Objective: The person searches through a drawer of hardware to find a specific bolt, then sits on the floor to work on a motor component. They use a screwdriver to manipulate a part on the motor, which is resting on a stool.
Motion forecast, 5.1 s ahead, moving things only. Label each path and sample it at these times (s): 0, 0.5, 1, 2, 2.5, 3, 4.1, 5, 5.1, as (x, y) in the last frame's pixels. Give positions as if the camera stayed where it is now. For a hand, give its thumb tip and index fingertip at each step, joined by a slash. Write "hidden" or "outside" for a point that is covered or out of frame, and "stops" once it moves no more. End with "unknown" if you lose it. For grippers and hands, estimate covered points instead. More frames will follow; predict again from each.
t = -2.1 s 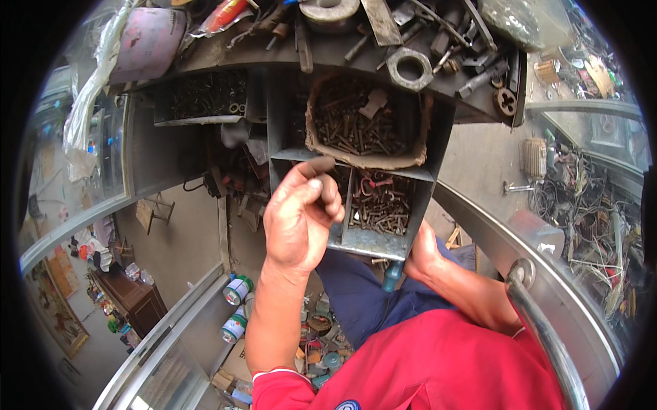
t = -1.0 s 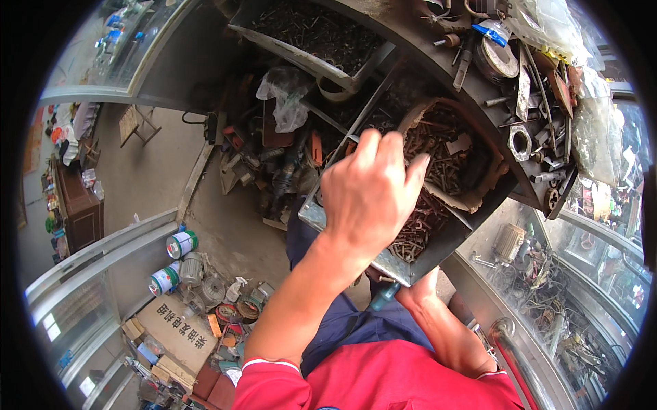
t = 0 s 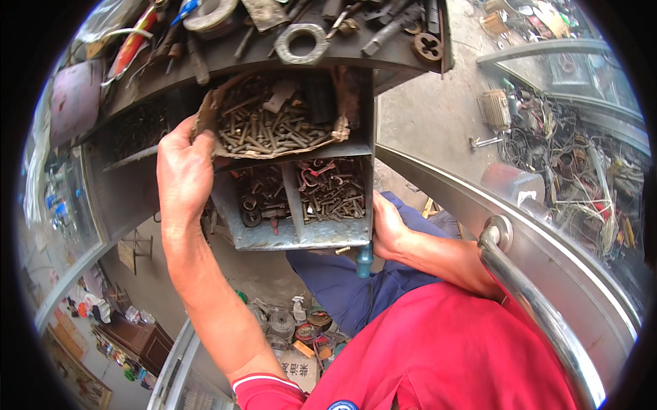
teal-handled screwdriver: (364, 256) (371, 258) (378, 259) (382, 234) (460, 252) (487, 231) (463, 287) (540, 257) (552, 247)
divided metal drawer of hardware: (293, 159) (310, 146) (303, 143) (276, 91) (276, 91) hidden hidden hidden hidden
torn cardboard box of bolts: (275, 115) (296, 113) (296, 113) hidden hidden hidden hidden hidden hidden
left hand: (210, 133)/(221, 114) (306, 204)/(283, 181) (305, 249)/(287, 223) (282, 172)/(297, 188) (424, 220)/(412, 197) (445, 209)/(435, 186) (442, 212)/(437, 214) (566, 201)/(560, 212) (558, 204)/(554, 211)
right hand: (365, 186)/(343, 192) (372, 184)/(346, 195) (381, 190)/(355, 199) (370, 211)/(364, 226) (449, 259)/(459, 257) (482, 219)/(479, 232) (465, 275)/(459, 283) (544, 249)/(541, 243) (554, 241)/(554, 231)

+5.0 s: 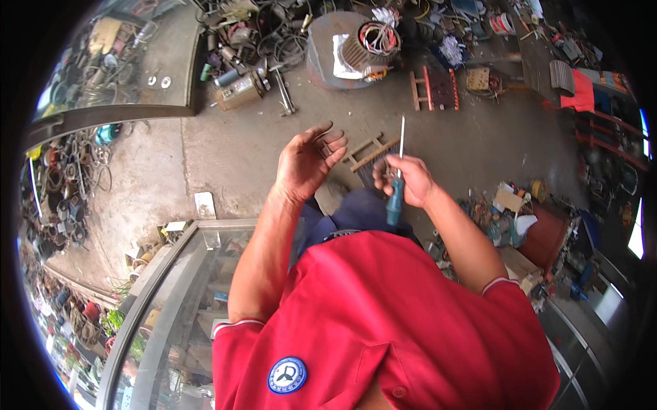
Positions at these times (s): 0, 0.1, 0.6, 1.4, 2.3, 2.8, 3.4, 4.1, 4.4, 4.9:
teal-handled screwdriver: (398, 176) (383, 165) (379, 126) (403, 87) (363, 113) (389, 113) (376, 122) (380, 117) (368, 136) (354, 169)
left hand: (309, 130)/(331, 126) (318, 138)/(332, 135) (323, 115)/(337, 116) (372, 94)/(381, 99) (337, 83)/(339, 87) (368, 114)/(370, 114) (357, 116)/(365, 116) (371, 127)/(367, 120) (365, 144)/(357, 143) (348, 171)/(346, 174)
right hand: (390, 156)/(378, 169) (377, 146)/(360, 154) (375, 121)/(349, 108) (401, 93)/(385, 94) (361, 117)/(357, 119) (384, 109)/(380, 109) (372, 123)/(366, 123) (377, 119)/(366, 118) (366, 140)/(348, 141) (354, 170)/(338, 178)

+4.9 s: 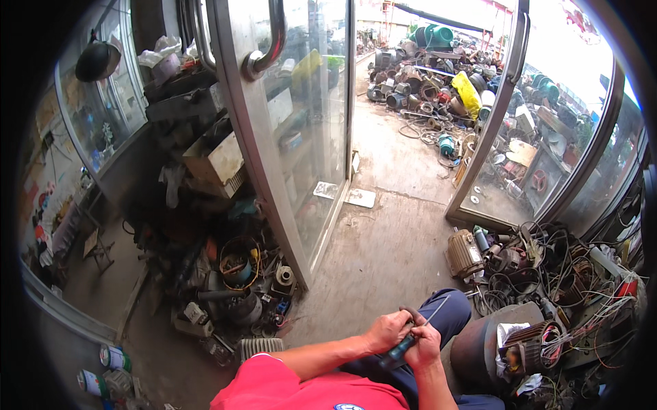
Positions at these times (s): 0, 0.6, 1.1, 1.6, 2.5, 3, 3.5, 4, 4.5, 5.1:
teal-handled screwdriver: (416, 331) (405, 327) (429, 341) (457, 350) (465, 383) (474, 399) (459, 398) (452, 395) (450, 392) (462, 379)
small bolt: hidden hidden hidden hidden hidden hidden (479, 366) (478, 363) (492, 361) (501, 357)
left hand: (413, 324)/(409, 321) (253, 173)/(248, 173) (197, 74)/(197, 79) (317, 293)/(319, 285) (476, 352)/(478, 353) (481, 382)/(478, 389) (485, 357)/(481, 366) (483, 354)/(480, 366) (491, 364)/(486, 370) (498, 360)/(495, 365)
right hand: (416, 330)/(407, 309) (407, 324)/(400, 304) (427, 337)/(425, 318) (458, 338)/(453, 328) (463, 375)/(462, 373) (476, 391)/(470, 390) (450, 403)/(457, 396) (442, 402)/(452, 398) (446, 393)/(449, 389) (460, 377)/(463, 375)

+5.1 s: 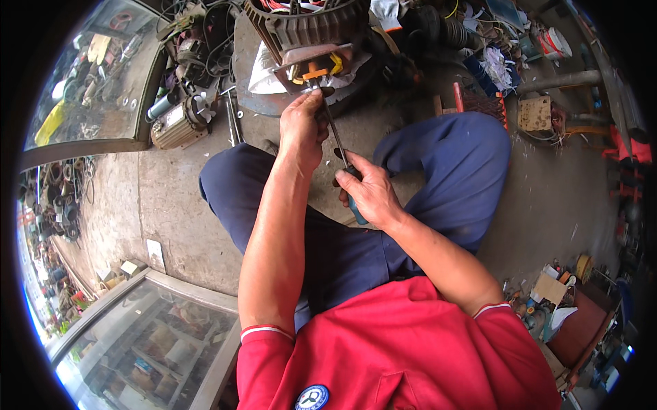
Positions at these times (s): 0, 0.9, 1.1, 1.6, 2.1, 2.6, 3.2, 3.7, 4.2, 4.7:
teal-handled screwdriver: (344, 162) (333, 146) (338, 144) (338, 145) (349, 152) (351, 160) stops
small bolt: (312, 87) hidden hidden hidden hidden (314, 91) (297, 101) (299, 100) (296, 100) (305, 97)
left hand: (318, 93)/(327, 96) (300, 70)/(310, 89) (301, 74)/(312, 90) (319, 80)/(319, 86) (321, 84)/(319, 86) (307, 99)/(306, 100) (294, 106)/(299, 110) (299, 104)/(304, 108) (301, 105)/(304, 108) (308, 103)/(308, 106)
right hand: (338, 174)/(337, 155) (330, 166)/(330, 146) (330, 159)/(331, 141) (333, 162)/(334, 144) (341, 169)/(342, 154) (350, 179)/(355, 160) (348, 182)/(352, 160) (357, 178)/(360, 156) (358, 178)/(360, 157) (352, 178)/(354, 158)

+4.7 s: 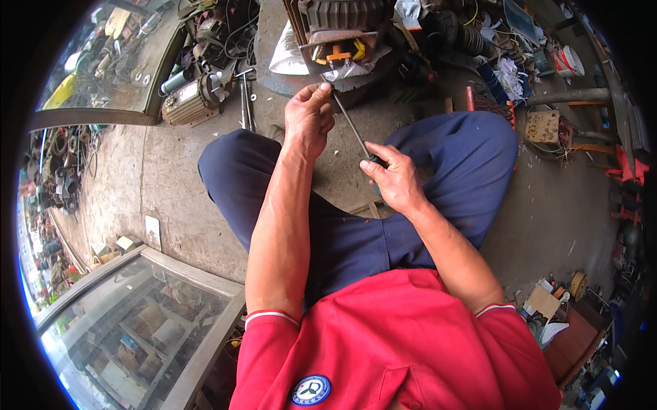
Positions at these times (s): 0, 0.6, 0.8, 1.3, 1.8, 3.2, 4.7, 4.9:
teal-handled screwdriver: (362, 146) (349, 136) (347, 133) (345, 132) (347, 127) (332, 122) (327, 119) (325, 119)
small bolt: (324, 80) (342, 69) (341, 68) (341, 71) hidden hidden hidden hidden
left hand: (327, 86)/(326, 89) (337, 75)/(337, 75) (337, 73)/(337, 72) (337, 74)/(338, 71) (340, 75)/(340, 74) (317, 55)/(320, 64) (312, 48)/(322, 63) (313, 48)/(322, 64)
right hand: (363, 163)/(366, 144) (347, 151)/(346, 137) (343, 148)/(344, 133) (339, 145)/(345, 131) (343, 139)/(348, 125) (328, 132)/(326, 118) (321, 127)/(319, 116) (320, 126)/(319, 116)

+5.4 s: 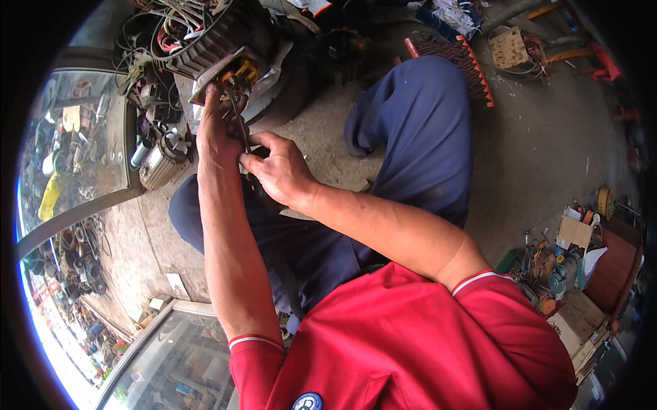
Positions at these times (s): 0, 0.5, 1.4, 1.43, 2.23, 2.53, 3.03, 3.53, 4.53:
teal-handled screwdriver: (245, 146) (256, 145) (266, 144) (267, 144) (265, 143) (264, 147) (263, 146) (262, 144) (271, 140)
left hand: (213, 87)/(230, 91) (214, 88)/(233, 96) (223, 88)/(244, 93) (222, 88)/(244, 93) (222, 106)/(245, 111) (255, 177)/(288, 175) (259, 192)/(286, 183) (264, 193)/(297, 190) (298, 182)/(293, 184)
right hand: (242, 157)/(241, 147) (251, 138)/(249, 140) (255, 122)/(255, 127) (256, 121)/(254, 127) (251, 115)/(248, 117) (244, 116)/(241, 117) (244, 119)/(242, 120) (253, 114)/(246, 115) (261, 113)/(256, 108)

